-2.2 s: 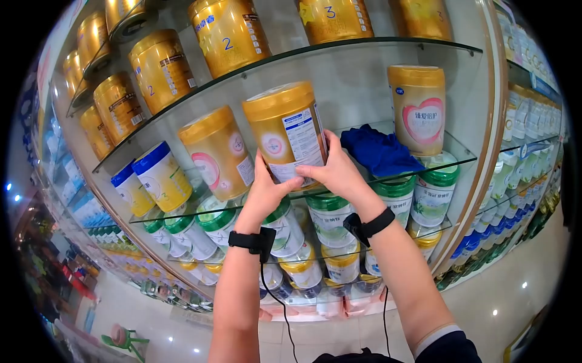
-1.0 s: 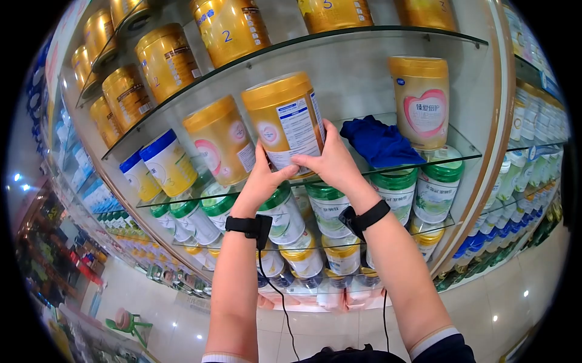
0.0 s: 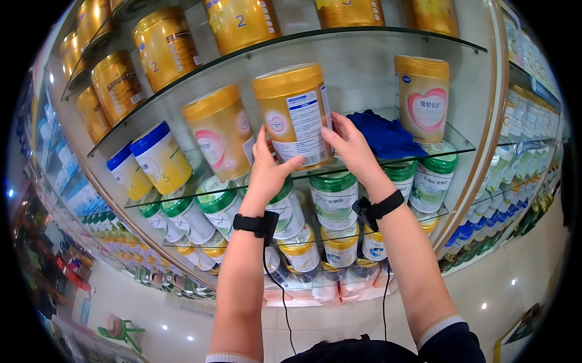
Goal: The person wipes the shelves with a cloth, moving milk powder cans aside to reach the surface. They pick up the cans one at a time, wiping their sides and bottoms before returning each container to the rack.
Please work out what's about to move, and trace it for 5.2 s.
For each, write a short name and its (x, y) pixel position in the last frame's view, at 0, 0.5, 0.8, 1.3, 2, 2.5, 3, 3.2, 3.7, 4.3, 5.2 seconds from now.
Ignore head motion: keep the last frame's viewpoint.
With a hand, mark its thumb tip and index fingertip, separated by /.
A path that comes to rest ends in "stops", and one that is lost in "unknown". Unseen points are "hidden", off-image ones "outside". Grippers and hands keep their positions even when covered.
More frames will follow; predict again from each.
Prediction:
right hand: (323, 131)/(329, 114) (341, 131)/(338, 115) (343, 131)/(338, 116) (327, 131)/(329, 117) (309, 131)/(329, 110) (311, 147)/(338, 107) (314, 142)/(338, 106) (312, 147)/(338, 105) (309, 141)/(339, 103) (312, 137)/(343, 105) (315, 134)/(338, 106)

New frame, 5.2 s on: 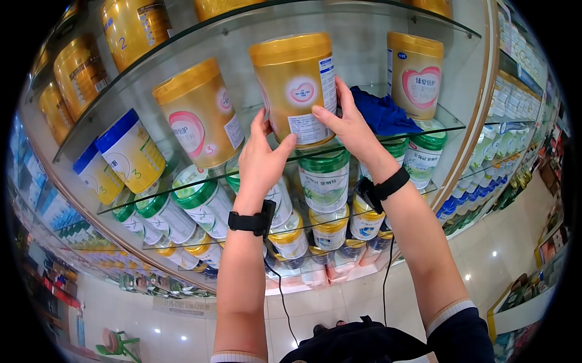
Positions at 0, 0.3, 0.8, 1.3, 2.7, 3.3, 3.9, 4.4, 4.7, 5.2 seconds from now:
gold milk powder can with pink heart label: (295, 91) (295, 90) (295, 90) (298, 91) (294, 89) (295, 89) (301, 86) stops
blue cloth: (383, 113) (383, 113) (383, 113) (383, 113) (383, 113) (383, 113) (383, 113) (376, 122) (423, 147) (385, 119)
left hand: (293, 137)/(259, 111) (288, 127)/(262, 111) (257, 94)/(279, 97) (268, 106)/(276, 105) (251, 98)/(262, 99) (293, 118)/(257, 98) (319, 127)/(267, 92) (322, 127)/(272, 94) stops
right hand: (313, 109)/(333, 80) (314, 110)/(339, 79) (307, 120)/(341, 84) (310, 110)/(338, 81) (297, 129)/(337, 81) (314, 127)/(325, 79) (365, 100)/(351, 80) (373, 134)/(360, 117) (433, 149)/(415, 138) (375, 133)/(366, 116)

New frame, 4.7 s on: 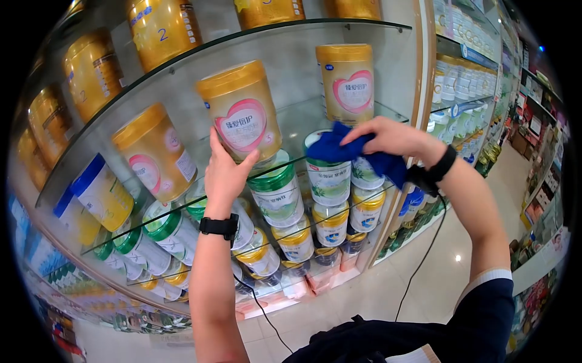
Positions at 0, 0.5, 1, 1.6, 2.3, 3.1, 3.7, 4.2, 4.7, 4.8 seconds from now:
blue cloth: (355, 150) (316, 132) (336, 142) (247, 177) (209, 182) (290, 159) (357, 139) (396, 124) stops
left hand: (256, 153)/(211, 129) (257, 152)/(212, 128) (233, 165)/(219, 148) (144, 214)/(140, 205) (151, 219)/(147, 210) (151, 219)/(148, 210) (150, 217)/(148, 208) (240, 181)/(238, 167) (355, 102)/(323, 90) (362, 92)/(323, 87)
right hand: (366, 150)/(345, 143) (308, 146)/(300, 132) (350, 149)/(337, 134) (261, 192)/(242, 182) (203, 192)/(204, 175) (284, 163)/(281, 140) (361, 148)/(350, 131) (403, 132)/(395, 116) (392, 109)/(385, 74) (391, 106)/(381, 78)

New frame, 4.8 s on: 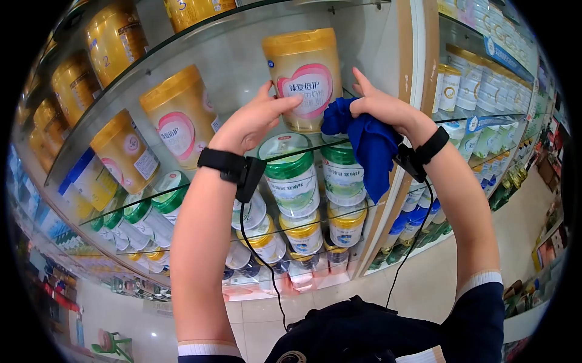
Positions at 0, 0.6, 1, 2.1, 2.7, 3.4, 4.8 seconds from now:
gold milk powder can with pink heart label: (304, 81) (290, 80) (274, 91) (258, 96) (252, 94) stops
blue cloth: (366, 142) (348, 143) (335, 149) (314, 184) (303, 199) (330, 89) (328, 83)
left hand: (300, 95)/(274, 86) (297, 66)/(265, 73) (274, 79)/(250, 84) (227, 83)/(236, 90) (207, 83)/(233, 81) (269, 135)/(208, 103) (268, 139)/(210, 105)
right hand: (354, 111)/(357, 72) (341, 112)/(330, 86) (329, 120)/(315, 89) (313, 164)/(306, 101) (293, 183)/(287, 113) (315, 59)/(308, 47) (330, 79)/(318, 69)

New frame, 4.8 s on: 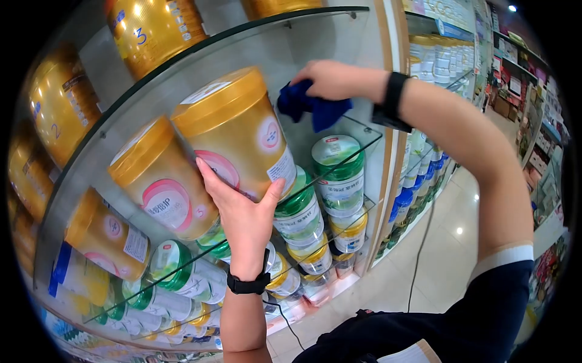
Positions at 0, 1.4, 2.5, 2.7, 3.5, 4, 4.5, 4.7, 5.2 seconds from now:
blue cloth: (312, 104) (375, 187) (329, 189) stops
left hand: (280, 182)/(200, 161) (233, 172)/(209, 164) (212, 168)/(220, 166) (212, 172)/(212, 167) (218, 169)/(226, 165) (220, 169)/(224, 166) (226, 169)/(216, 168) (224, 171)/(213, 170) (222, 172)/(218, 169)
right hand: (315, 100)/(297, 91) (378, 137)/(371, 152) (303, 144)/(286, 117) (303, 145)/(285, 122) (303, 155)/(279, 133) stops

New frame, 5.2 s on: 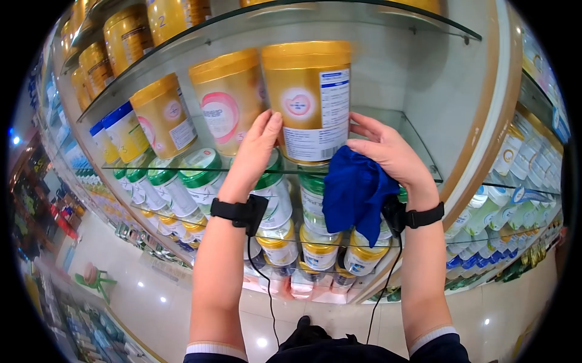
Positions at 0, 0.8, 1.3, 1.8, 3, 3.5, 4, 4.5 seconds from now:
gold milk powder can with pink heart label: (308, 102) (308, 102) (308, 102) (308, 101) (310, 101) (329, 102) (344, 102) (344, 104)
blue cloth: (358, 192) (358, 193) (358, 193) (356, 194) (349, 213) (361, 208) (376, 207) (355, 227)
left hand: (275, 115)/(280, 115) (275, 113)/(280, 114) (278, 113)/(281, 112) (279, 115)/(278, 113) (278, 114)/(273, 108) (274, 121)/(283, 109) (294, 109)/(301, 111) (301, 81)/(320, 92)
right hand: (349, 142)/(346, 115) (350, 144)/(346, 116) (350, 143)/(347, 113) (351, 144)/(347, 116) (331, 173)/(356, 123) (342, 142)/(369, 125) (364, 153)/(393, 121) (354, 174)/(387, 129)

